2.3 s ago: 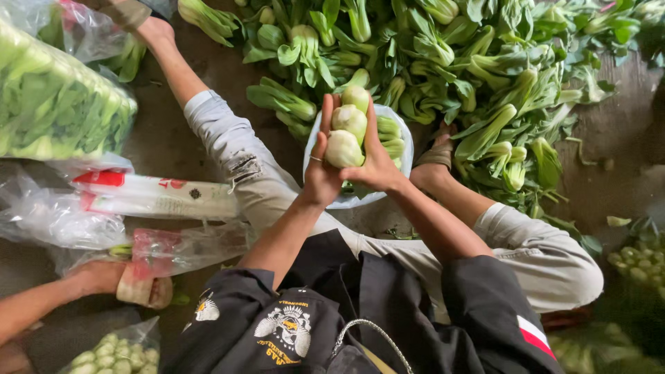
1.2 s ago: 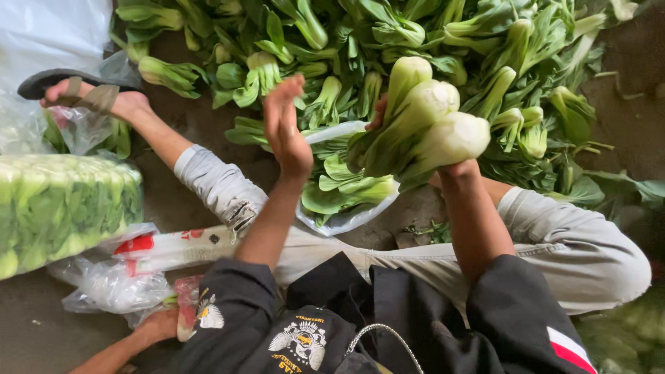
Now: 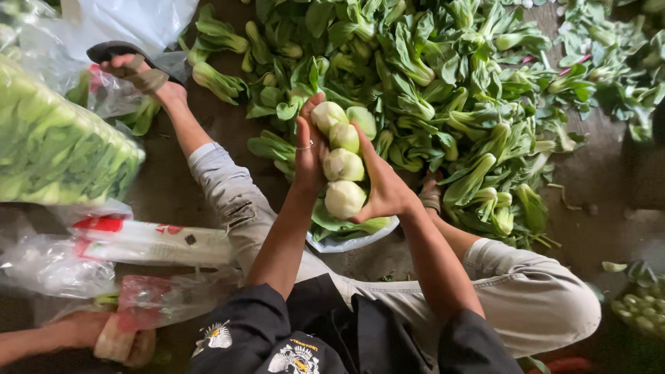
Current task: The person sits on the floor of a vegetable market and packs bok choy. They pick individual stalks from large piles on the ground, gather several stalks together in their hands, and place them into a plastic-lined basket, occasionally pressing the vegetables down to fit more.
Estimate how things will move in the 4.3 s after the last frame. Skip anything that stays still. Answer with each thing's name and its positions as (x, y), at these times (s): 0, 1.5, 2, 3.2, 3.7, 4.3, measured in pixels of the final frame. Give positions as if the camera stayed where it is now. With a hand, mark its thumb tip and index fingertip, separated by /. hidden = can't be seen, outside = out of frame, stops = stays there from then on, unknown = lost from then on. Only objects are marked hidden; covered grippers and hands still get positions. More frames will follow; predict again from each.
bunch of bok choy: (341, 158) (430, 66) (522, 48) (452, 92) (360, 137) (373, 141)
clear plastic bag of bok choy: (351, 213) (351, 213) (351, 213) (393, 120) (379, 115) (383, 130)
right hand: (345, 221)/(354, 125) (445, 125)/(504, 7) (520, 81)/(520, 72) (444, 131)/(453, 52) (353, 154)/(352, 89) (347, 164)/(342, 107)

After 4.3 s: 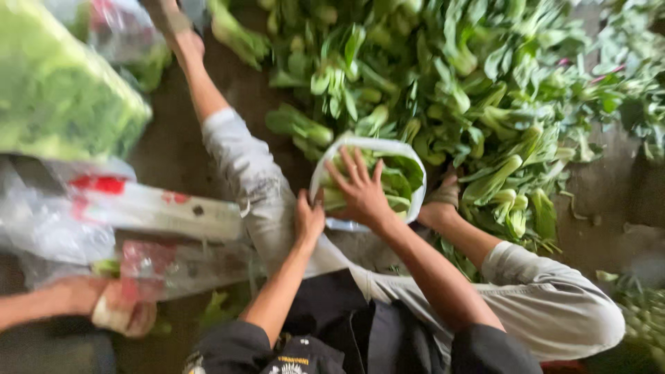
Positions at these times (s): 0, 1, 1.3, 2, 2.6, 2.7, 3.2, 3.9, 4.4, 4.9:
bunch of bok choy: (359, 187) (364, 201) (365, 189) (380, 199) stops
clear plastic bag of bok choy: (368, 183) (381, 193) (388, 181) (389, 201) (380, 203) (366, 203) (372, 200) (362, 205) (376, 208) (375, 195)
left hand: (322, 186)/(315, 195) (357, 158)/(348, 145) (362, 140)/(358, 139) (390, 190)/(400, 177) (353, 208)/(343, 188) (370, 231)/(371, 219) (381, 229)/(401, 211) (364, 220)/(387, 209) (321, 185)/(320, 174) (358, 239)/(366, 240)
right hand: (332, 211)/(331, 163) (345, 199)/(363, 166) (344, 184)/(363, 152) unknown

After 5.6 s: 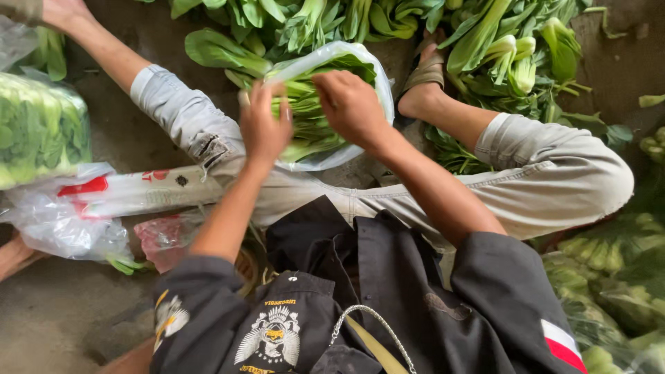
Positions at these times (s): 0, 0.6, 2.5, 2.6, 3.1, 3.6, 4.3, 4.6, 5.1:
bunch of bok choy: hidden hidden (225, 14) (225, 14) (222, 25) (228, 31) (236, 40) outside outside
clear plastic bag of bok choy: (327, 106) (328, 91) (343, 82) stops
left hand: (292, 106)/(284, 94) (294, 57)/(291, 51) (368, 78)/(356, 52) (368, 76)/(361, 51) (271, 25)/(277, 13) unknown
right hand: (319, 104)/(315, 92) (320, 112)/(325, 77) outside outside outside outside outside outside outside

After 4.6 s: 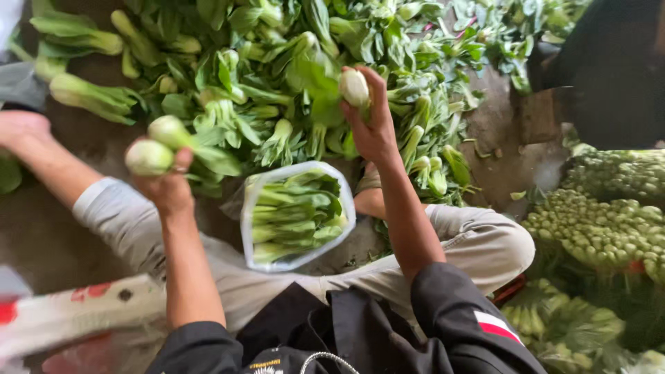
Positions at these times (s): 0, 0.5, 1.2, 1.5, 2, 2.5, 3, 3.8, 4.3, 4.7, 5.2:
bunch of bok choy: (166, 148) (316, 143) (309, 169) (312, 169) (334, 169) (277, 272) outside (203, 245) (358, 161) (314, 185) (318, 200)
clear plastic bag of bok choy: (297, 216) (297, 216) (297, 216) (297, 216) (297, 216) (297, 216) (297, 216) (300, 208) (276, 198) stops
left hand: (192, 143)/(163, 135) (326, 165)/(295, 139) (315, 191)/(293, 162) (315, 192)/(297, 163) (344, 218)/(308, 149) (299, 359)/(236, 262) outside/(209, 346) (221, 253)/(186, 200) (420, 180)/(381, 118) (392, 205)/(351, 134) (352, 207)/(320, 180)
right hand: (345, 104)/(361, 71) (352, 159)/(359, 100) (352, 184)/(336, 111) (325, 200)/(332, 116) (348, 184)/(338, 116) (316, 281)/(280, 212) (258, 359)/(216, 309) (281, 191)/(278, 180) (282, 186)/(273, 176) (314, 182)/(308, 164) (354, 238)/(348, 177)

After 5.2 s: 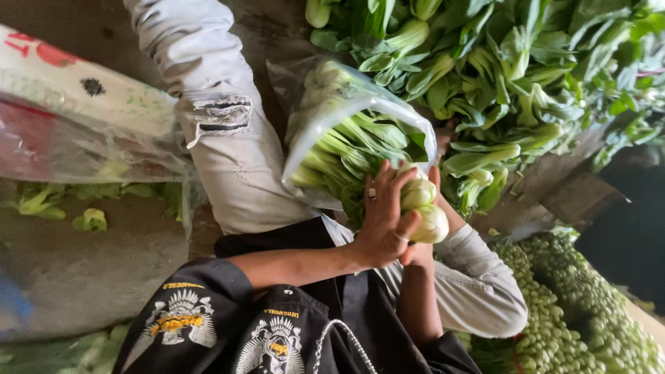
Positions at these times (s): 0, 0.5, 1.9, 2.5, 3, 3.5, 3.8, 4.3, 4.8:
bunch of bok choy: (416, 206) (379, 183) (369, 249) (356, 208) (326, 148) (379, 147) (372, 139) (367, 119) (355, 115)
clear plastic bag of bok choy: (356, 140) (357, 123) (360, 174) (360, 174) (360, 174) (327, 119) (331, 119) (326, 114) (327, 125)
left hand: (428, 222)/(421, 171) (372, 126)/(373, 116) (349, 296)/(388, 219) (347, 249)/(350, 173) (331, 195)/(339, 129) (358, 151)/(412, 129) (352, 159)/(394, 122) (352, 126)/(401, 108) (350, 135)/(379, 94)
right hand: (411, 258)/(438, 175) (351, 202)/(364, 142) (329, 267)/(423, 251) (366, 300)/(375, 206) (403, 201)/(429, 169) (396, 109)/(404, 90) (403, 106)/(411, 98) (400, 113)/(403, 99) (398, 120)/(403, 113)

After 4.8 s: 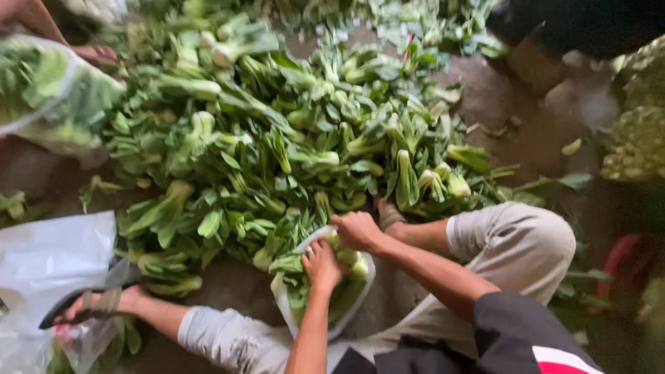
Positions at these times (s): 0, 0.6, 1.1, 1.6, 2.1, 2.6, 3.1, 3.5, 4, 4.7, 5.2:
bunch of bok choy: (330, 258) (330, 258) (338, 257) (329, 253) (328, 256) (334, 265) (330, 270) (323, 265) (319, 269) (337, 262) (337, 262)
left hand: (347, 267)/(322, 237) (361, 271)/(338, 236) (369, 265)/(346, 229) (342, 241)/(329, 239) (353, 264)/(351, 241) (365, 283)/(353, 257) (373, 283)/(359, 273) (360, 280)/(351, 263) (361, 276)/(347, 257) (271, 301)/(261, 299) (264, 282)/(261, 284)
right hand: (339, 230)/(337, 224) (344, 228)/(344, 226) (347, 223)/(348, 218) (356, 235)/(361, 230) (339, 224)/(339, 219) (364, 237)/(370, 231) (365, 249)/(363, 248) (369, 250)/(376, 242) (370, 276)/(368, 272) (381, 239)/(386, 219) (365, 239)/(357, 230)

